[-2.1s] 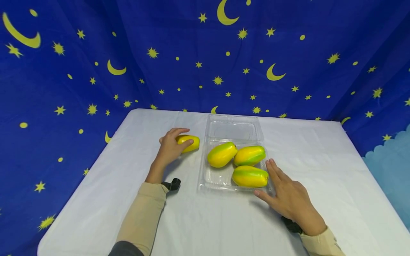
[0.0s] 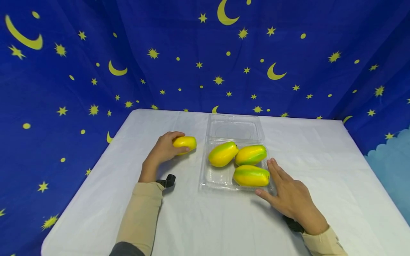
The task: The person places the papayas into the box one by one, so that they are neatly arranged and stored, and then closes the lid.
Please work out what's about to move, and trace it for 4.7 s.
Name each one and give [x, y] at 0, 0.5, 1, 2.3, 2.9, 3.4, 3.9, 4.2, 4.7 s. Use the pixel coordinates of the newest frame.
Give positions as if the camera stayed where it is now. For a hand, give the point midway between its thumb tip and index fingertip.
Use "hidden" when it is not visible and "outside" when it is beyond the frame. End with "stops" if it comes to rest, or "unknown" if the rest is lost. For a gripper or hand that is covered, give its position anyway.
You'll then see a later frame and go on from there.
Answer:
yellow-green papaya: [184, 144] [184, 141] [186, 136] [203, 136] [215, 144] [222, 153] [228, 160] [227, 165] [226, 170]
left hand: [185, 141] [185, 138] [187, 133] [205, 135] [217, 143] [224, 153] [230, 159] [229, 165] [228, 172]

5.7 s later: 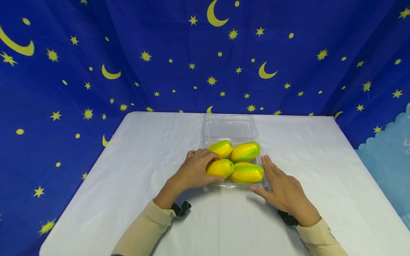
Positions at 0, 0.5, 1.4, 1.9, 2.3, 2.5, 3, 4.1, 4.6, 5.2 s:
clear plastic hinged box lid: [229, 127] [229, 127] [229, 127] [229, 127] [229, 127] [229, 127] [228, 127] [230, 116] [232, 114] [232, 113]
left hand: [220, 170] [215, 159] [204, 137] [202, 131] [200, 133] [200, 135] [202, 135] [201, 127] [199, 122] [197, 118]
right hand: [256, 172] [258, 163] [259, 134] [265, 132] [261, 136] [259, 137] [256, 137] [258, 127] [261, 123] [265, 120]

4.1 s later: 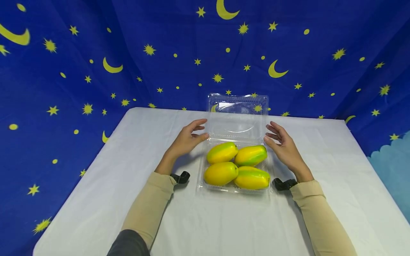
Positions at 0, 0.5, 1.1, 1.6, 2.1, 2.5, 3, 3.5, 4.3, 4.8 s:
clear plastic hinged box lid: [237, 117] [240, 115] [241, 115] [242, 117] [242, 120] [241, 125] [242, 133] [241, 144] [238, 153] [238, 159]
left hand: [206, 127] [204, 122] [202, 118] [203, 118] [202, 122] [200, 128] [200, 138] [199, 149] [198, 161] [199, 165]
right hand: [266, 129] [270, 126] [274, 122] [276, 123] [276, 126] [277, 132] [279, 145] [280, 157] [277, 169] [274, 172]

